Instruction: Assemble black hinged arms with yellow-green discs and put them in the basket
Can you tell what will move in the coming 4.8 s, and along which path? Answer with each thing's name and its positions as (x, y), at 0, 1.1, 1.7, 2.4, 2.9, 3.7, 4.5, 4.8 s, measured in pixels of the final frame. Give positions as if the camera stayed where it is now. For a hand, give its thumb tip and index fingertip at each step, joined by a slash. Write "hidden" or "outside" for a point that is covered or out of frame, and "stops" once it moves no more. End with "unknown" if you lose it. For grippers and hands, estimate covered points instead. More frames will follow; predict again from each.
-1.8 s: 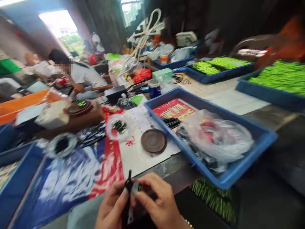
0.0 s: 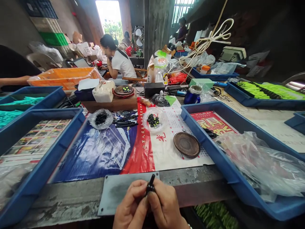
black hinged arms (drawing compass): (150, 191) (136, 193) (135, 202) (117, 202) (117, 205) (110, 223) (112, 214) (113, 209)
black cap with yellow-green disc: hidden hidden hidden (116, 192) (118, 193) (113, 211) hidden hidden
right hand: (151, 196)/(147, 195) (141, 191)/(154, 169) (130, 199)/(135, 210) (114, 225)/(119, 228) outside outside (105, 219)/(116, 221) (108, 212)/outside

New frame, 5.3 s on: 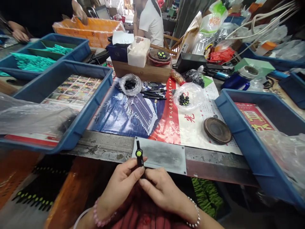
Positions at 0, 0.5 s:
black hinged arms (drawing compass): (140, 161) (136, 177)
black cap with yellow-green disc: (139, 153) (136, 171)
left hand: (145, 167)/(148, 157) (132, 192)/(146, 175)
right hand: (141, 180)/(148, 190) (151, 198)/(168, 200)

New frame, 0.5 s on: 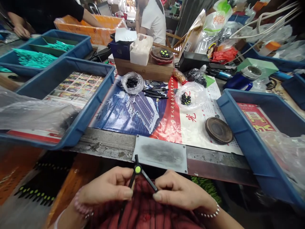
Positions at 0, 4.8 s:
left hand: (134, 190)/(148, 173) (161, 98)/(160, 96)

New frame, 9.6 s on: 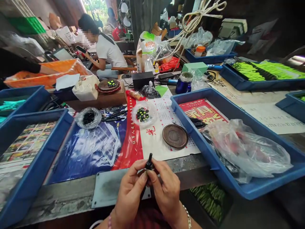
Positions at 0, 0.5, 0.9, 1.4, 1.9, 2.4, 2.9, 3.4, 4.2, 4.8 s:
black hinged arms (drawing compass): (149, 167) (126, 174) (119, 178) (117, 178) (118, 182) (113, 176) (115, 178) (117, 177) (99, 184) (102, 189)
left hand: (146, 173)/(146, 163) (124, 183)/(123, 173) (116, 189)/(120, 179) (112, 188)/(116, 180) (114, 188)/(119, 178) (109, 186)/(110, 176) (111, 189)/(114, 180) (111, 188)/(113, 179) (97, 183)/(102, 177) (100, 193)/(107, 183)
right hand: (151, 170)/(150, 160) (128, 180)/(125, 168) (120, 175)/(120, 184) (121, 171)/(125, 181) (126, 163)/(132, 158) (107, 182)/(117, 175) (109, 180)/(115, 190) (108, 178)/(117, 186) (106, 182)/(115, 195) (98, 209)/(109, 216)

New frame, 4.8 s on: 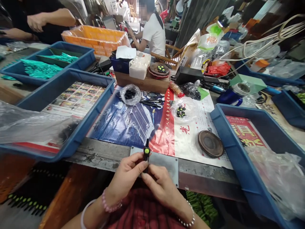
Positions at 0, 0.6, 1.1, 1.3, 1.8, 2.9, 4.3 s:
black hinged arms (drawing compass): (146, 158) (140, 171) (135, 167) (132, 162) (133, 160) (121, 172) (125, 167)
black cap with yellow-green disc: (147, 151) (139, 164) (136, 159) (134, 158) hidden (120, 166) hidden
left hand: (149, 161)/(153, 156) (141, 175)/(145, 177) (136, 172)/(141, 163) (134, 166)/(141, 164) (130, 168)/(138, 161) (110, 184)/(127, 173) (125, 178)/(132, 173)
right hand: (142, 173)/(148, 182) (137, 189)/(149, 194) (133, 182)/(142, 192) (135, 168)/(140, 170) (131, 159)/(136, 170) (129, 191)/(144, 195) (122, 163)/(131, 176)

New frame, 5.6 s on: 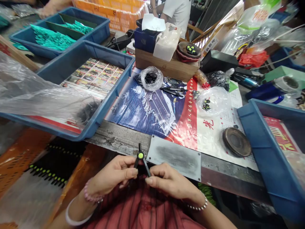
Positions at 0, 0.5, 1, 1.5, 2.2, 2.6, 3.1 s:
black hinged arms (drawing compass): (141, 162) (143, 160) (138, 165) (137, 158) (130, 162) (130, 160) (137, 159)
black cap with yellow-green disc: (141, 155) (142, 152) (138, 157) (136, 151) (131, 153) (131, 152) hidden
left hand: (140, 170)/(145, 168) (145, 164)/(150, 163) (126, 176)/(143, 155) (140, 162)/(145, 157) (120, 172)/(138, 159) (133, 165)/(137, 158) (133, 167)/(141, 153)
right hand: (147, 181)/(158, 187) (141, 176)/(149, 185) (147, 179)/(154, 191) (136, 174)/(147, 183) (136, 176)/(138, 187) (130, 173)/(136, 182) (132, 161)/(140, 164)

